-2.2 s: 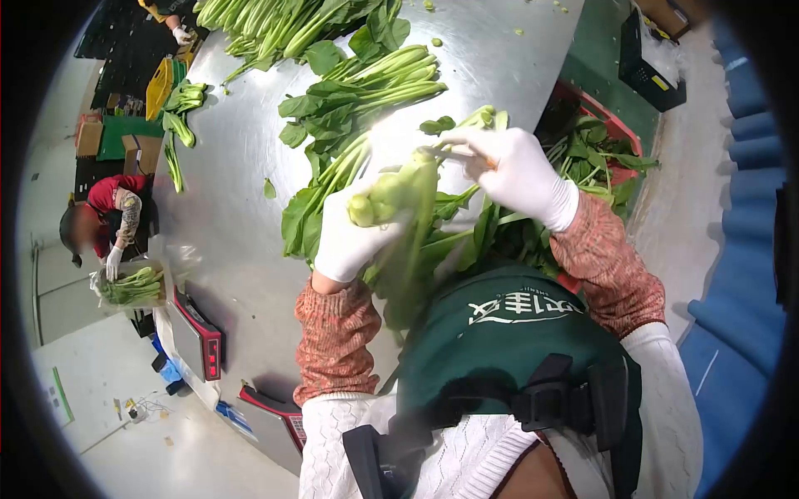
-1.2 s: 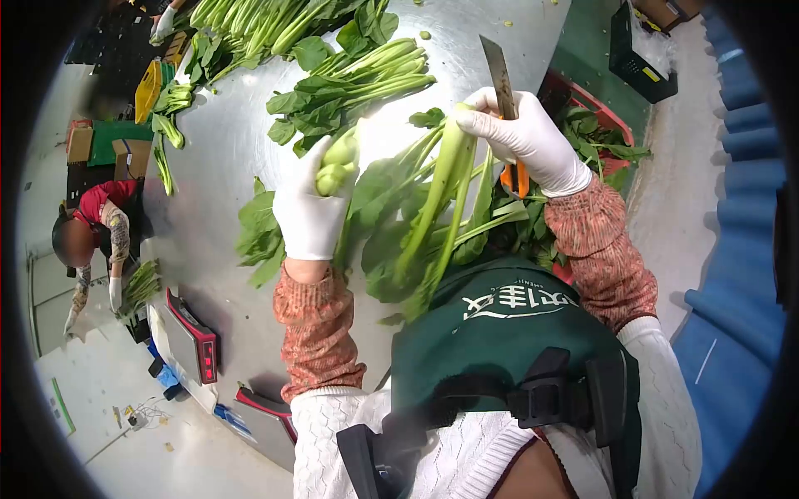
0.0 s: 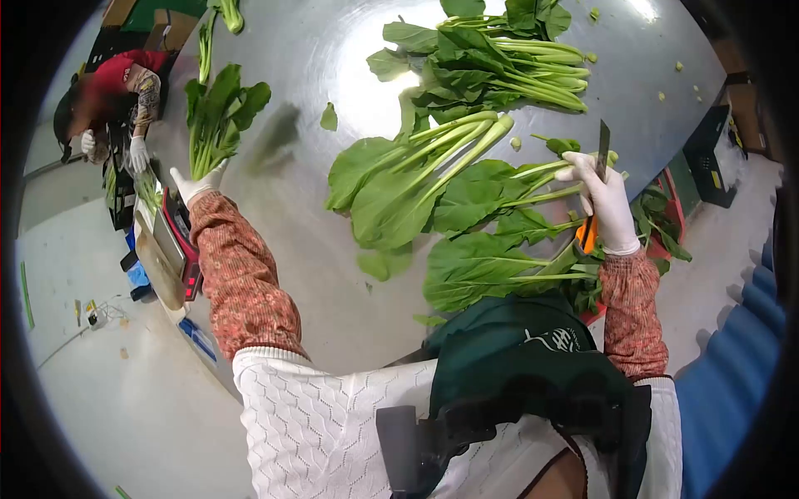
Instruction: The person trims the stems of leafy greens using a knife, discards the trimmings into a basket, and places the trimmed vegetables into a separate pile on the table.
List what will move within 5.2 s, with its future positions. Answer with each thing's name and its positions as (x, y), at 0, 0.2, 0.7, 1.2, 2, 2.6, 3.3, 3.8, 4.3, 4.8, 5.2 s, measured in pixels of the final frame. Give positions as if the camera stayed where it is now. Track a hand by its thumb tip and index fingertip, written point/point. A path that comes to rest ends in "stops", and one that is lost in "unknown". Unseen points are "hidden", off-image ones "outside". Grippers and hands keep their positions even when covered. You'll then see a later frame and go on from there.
orange-handled knife: (598, 175) (579, 176) (585, 194) (571, 209) (576, 249) (595, 217) (593, 114) (566, 111) (625, 176) (642, 222) (645, 234)
bunch of leafy greens: (218, 122) (240, 119) stops
long-stemmed leafy green: (412, 168) (412, 168) (430, 156) (502, 214) (428, 243) (384, 196) (384, 216) (338, 219) (387, 250) (446, 259) (457, 265)
leafy green stalk: hidden hidden hidden hidden hidden (507, 98) (507, 98) (513, 88) (567, 117) (573, 153) (576, 181)
left hand: (185, 161)/(201, 157) (325, 111)/(326, 98) (474, 138)/(462, 116) (539, 225)/(536, 200) (519, 273)/(512, 243) (261, 199)/(287, 157) (258, 191)/(287, 155) (298, 182)/(298, 156) (427, 233)/(419, 219) (525, 277)/(548, 279) (543, 279)/(576, 275)
right hand: (580, 161)/(566, 157) (560, 159)/(548, 158) (570, 193)/(561, 181) (574, 211)/(568, 183) (548, 267)/(541, 245) (575, 234)/(573, 201) (587, 122)/(593, 100) (562, 127)/(569, 112) (612, 165)/(597, 177) (626, 209)/(609, 220) (628, 227)/(611, 241)

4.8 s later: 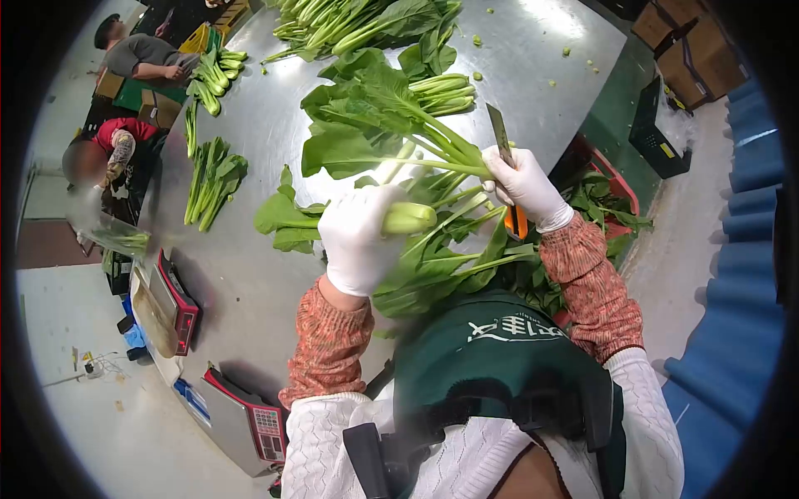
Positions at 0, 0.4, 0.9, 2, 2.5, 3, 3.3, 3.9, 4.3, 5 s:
orange-handled knife: (507, 160) (511, 166) (504, 179) (479, 194) (459, 75) (488, 57) (497, 112) (524, 187) (488, 204) (504, 194)
long-stemmed leafy green: (343, 220) (348, 218) (365, 228) (338, 208) (326, 190) (328, 174) (341, 166) (412, 211) (418, 227) (416, 227)
leafy green stalk: (412, 127) (417, 142) (435, 208) (373, 184) (352, 178) (360, 159) (355, 150) (426, 197) (426, 217) (428, 213)
leafy green stalk: hidden hidden (412, 97) (412, 97) (401, 94) (396, 63) (390, 119) (458, 189) (453, 205) (454, 208)
left hand: (396, 214)/(399, 199) (407, 210)/(414, 187) (431, 222)/(449, 197) (384, 199)/(382, 174) (354, 181)/(346, 167) (363, 162)/(360, 143) (407, 157)/(420, 117) (452, 208)/(439, 182) (445, 226)/(442, 201) (455, 232)/(448, 197)
right hand: (484, 154)/(479, 172) (488, 164)/(486, 185) (481, 183)/(476, 207) (467, 204)/(466, 197) (455, 75)/(462, 72) (467, 61)/(473, 66) (468, 114)/(470, 99) (497, 190)/(492, 161) (497, 213)/(481, 166) (473, 213)/(468, 190)

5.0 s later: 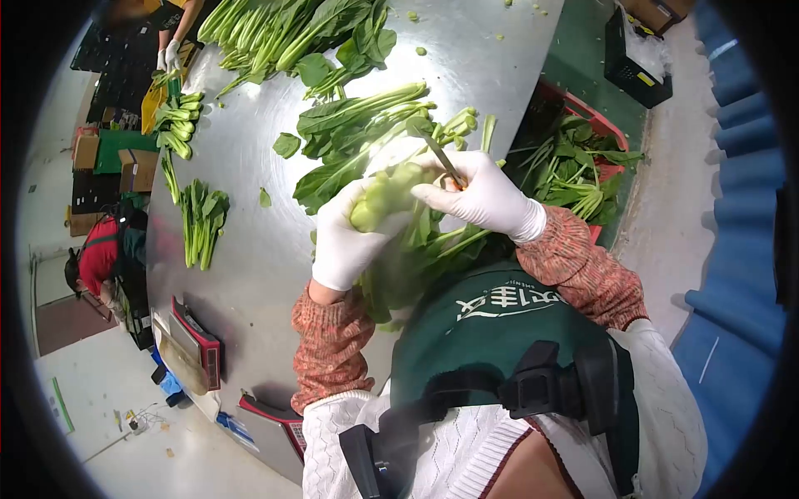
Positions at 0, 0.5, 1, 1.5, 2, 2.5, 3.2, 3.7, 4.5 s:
orange-handled knife: (447, 166) (435, 171) (447, 134) (427, 117) (395, 93) (433, 141) (394, 177) (428, 119) (480, 135)
long-stemmed leafy green: (367, 222) (357, 230) (249, 251) (262, 241) (341, 207) (380, 229) (362, 249) (252, 264) (218, 239)
leafy green stalk: (378, 205) (378, 227) (259, 232) (260, 219) (337, 177) (398, 212) (366, 246) (258, 256) hidden
leafy green stalk: (402, 193) (400, 226) (271, 221) (264, 204) (327, 158) (412, 201) (366, 252) (262, 249) hidden
leafy green stalk: (365, 107) (365, 107) (365, 107) (359, 109) (333, 141) (393, 158) (390, 207) (257, 244) (228, 234)
left hand: (407, 217)/(392, 184) (392, 241)/(397, 206) (263, 232)/(252, 210) (270, 210)/(254, 194) (355, 179)/(344, 159) (414, 225)/(407, 195) (398, 263)/(391, 224) (188, 264)/(196, 248) outside
right hand: (416, 194)/(410, 172) (408, 226)/(391, 195) (433, 141)/(439, 132) (400, 90)/(411, 81) (370, 118)/(361, 92) (449, 144)/(428, 122) (387, 206)/(405, 184) (406, 138)/(411, 140) (453, 142)/(453, 146)

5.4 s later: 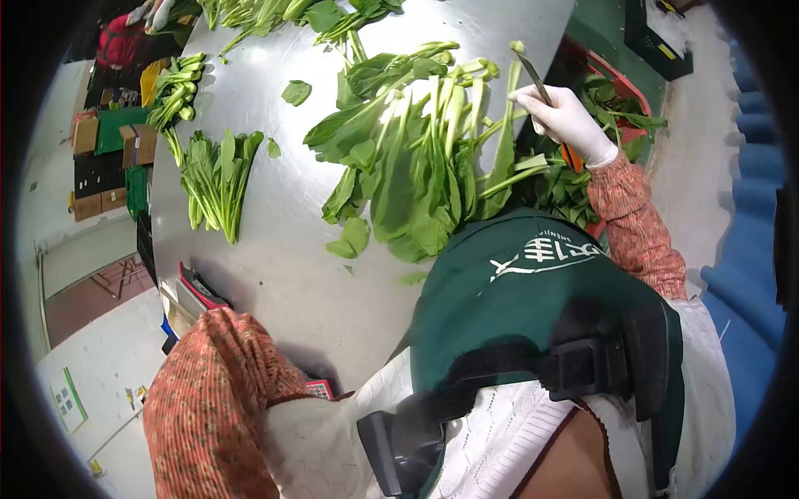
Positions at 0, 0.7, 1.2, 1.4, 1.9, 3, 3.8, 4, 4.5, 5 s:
orange-handled knife: (547, 100) (467, 83) (410, 84) (358, 94) (310, 130) (398, 65) (438, 67) (472, 55) (553, 70) (516, 49)
leafy green stalk: (241, 181) (237, 180) (229, 180) (213, 173) (288, 90) (216, 173) stops
pile of trimmed leaves: (418, 156) (418, 156) (418, 156) (418, 156) (418, 156) (418, 156) (418, 156) (431, 132) (432, 96) (432, 126)
clump of loose leaves and stems: (366, 15) (366, 15) (366, 15) (366, 15) (366, 15) (366, 15) (366, 15) (366, 15) outside (404, 82)
right hand: (523, 98)/(513, 102) (452, 96)/(450, 99) (396, 98)/(398, 101) (345, 113)/(345, 113) (292, 151)/(297, 148) (376, 57)/(377, 67) (418, 67)/(415, 75) (451, 58)/(445, 65) (533, 65)/(523, 67) (493, 40)/(486, 41)

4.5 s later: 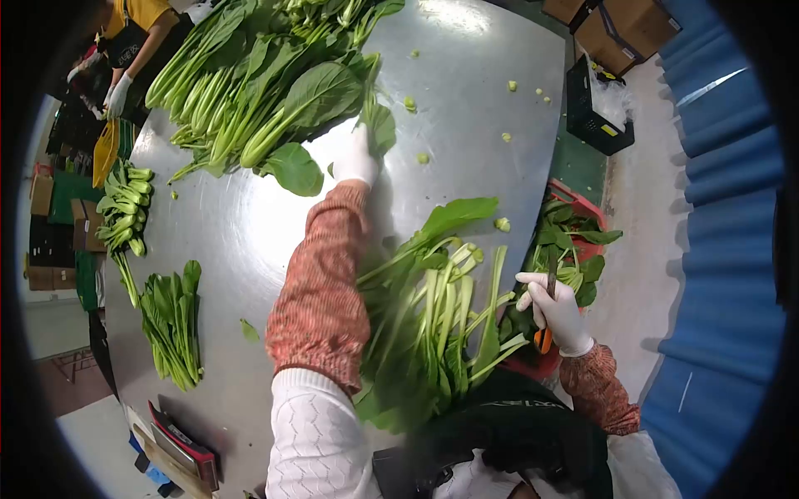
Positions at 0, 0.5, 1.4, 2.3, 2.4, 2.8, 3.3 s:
orange-handled knife: (551, 287) (514, 257) (521, 184) (501, 368) (493, 351) (506, 308) (501, 301)
pile of trimmed leaves: (431, 318) (425, 335) stops
clump of loose leaves and stems: (377, 122) (387, 276) hidden hidden hidden hidden hidden
broad-leaved green stalk: hidden hidden (390, 142) (465, 382) (460, 380) (399, 437) (167, 343)
left hand: (370, 152)/(362, 127) (354, 325)/(374, 305) (285, 364)/(255, 347) (477, 367)/(461, 348) (477, 375)/(462, 358) (303, 423)/(333, 369) (159, 387)/(171, 359)
right hand: (533, 286)/(520, 280) (494, 252)/(484, 245) (483, 191)/(481, 192) (523, 356)/(510, 335) (517, 342)/(504, 316) (495, 319)/(486, 298) (490, 315)/(482, 298)

